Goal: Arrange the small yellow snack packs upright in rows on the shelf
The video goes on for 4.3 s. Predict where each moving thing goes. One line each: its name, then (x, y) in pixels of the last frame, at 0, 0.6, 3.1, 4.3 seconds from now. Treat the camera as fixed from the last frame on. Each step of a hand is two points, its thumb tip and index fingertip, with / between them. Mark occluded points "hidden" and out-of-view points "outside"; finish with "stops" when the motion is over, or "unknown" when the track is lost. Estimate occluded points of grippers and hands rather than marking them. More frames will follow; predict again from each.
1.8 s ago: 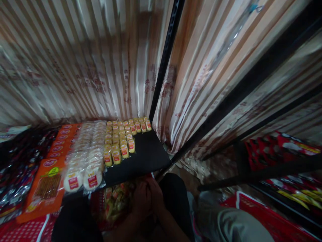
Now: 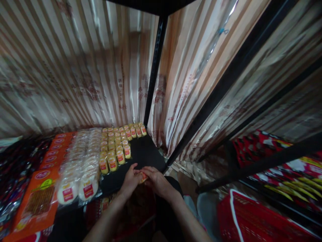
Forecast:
small yellow snack pack: (142, 177) (139, 146) (130, 139) (130, 139)
left hand: (143, 174)/(138, 164) (139, 153)/(141, 146) (128, 206)/(132, 204) (141, 157)/(141, 154)
right hand: (147, 182)/(138, 173) (143, 152)/(141, 148) unknown

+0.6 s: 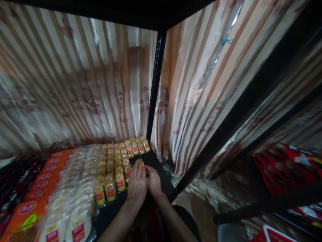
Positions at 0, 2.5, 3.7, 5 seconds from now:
small yellow snack pack: (141, 165) (131, 157) stops
small yellow snack pack: hidden hidden (146, 173) (137, 153)
left hand: (141, 176)/(143, 166) outside (144, 182)/(143, 177) (146, 155)/(147, 151)

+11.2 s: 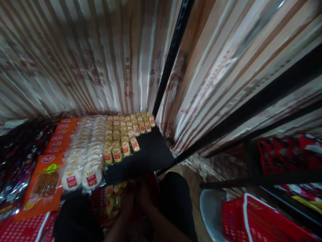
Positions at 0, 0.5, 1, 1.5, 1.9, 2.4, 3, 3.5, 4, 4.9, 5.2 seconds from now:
small yellow snack pack: hidden (143, 179) (154, 150) (158, 130) (154, 125) stops
small yellow snack pack: hidden hidden hidden hidden hidden hidden hidden hidden hidden (143, 170) (146, 164)
left hand: (133, 186)/(135, 186) (139, 193)/(139, 182) (152, 155)/(150, 149) (157, 134)/(156, 131) (153, 129)/(153, 128) (153, 132)/(155, 130) (150, 161)/(154, 158) (133, 197)/(136, 197) unknown
right hand: (137, 182)/(134, 181) (147, 188)/(147, 180) (155, 156)/(156, 149) (158, 135)/(161, 129) (156, 130)/(156, 125) (155, 133)/(155, 126) (152, 160)/(148, 154) unknown

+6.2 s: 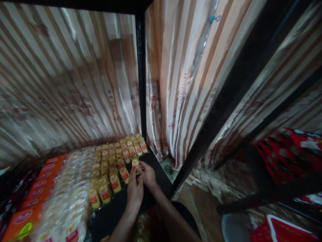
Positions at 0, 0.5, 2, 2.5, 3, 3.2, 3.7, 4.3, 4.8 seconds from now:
small yellow snack pack: (136, 165) (130, 160) stops
small yellow snack pack: hidden hidden hidden hidden hidden (141, 239) (143, 191) (138, 161) (135, 158)
left hand: (141, 176)/(138, 168) (137, 167)/(137, 163) unknown
right hand: (138, 168)/(136, 164) (133, 162)/(132, 157) (143, 219)/(139, 218) (140, 223)/(137, 224) (143, 241)/(137, 235) outside/(143, 238) (148, 198)/(144, 191) (141, 164)/(140, 160) (140, 162)/(138, 157)

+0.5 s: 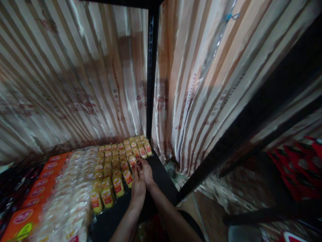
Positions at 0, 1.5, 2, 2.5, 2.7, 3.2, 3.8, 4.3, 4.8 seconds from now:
small yellow snack pack: hidden hidden hidden hidden outside (148, 198) (142, 164) (139, 161) (138, 159)
right hand: (137, 165)/(136, 159) (145, 226)/(141, 225) (142, 231)/(140, 231) outside outside (153, 206)/(149, 197) (146, 167)/(144, 164) (144, 166)/(142, 160) (142, 168)/(139, 165)

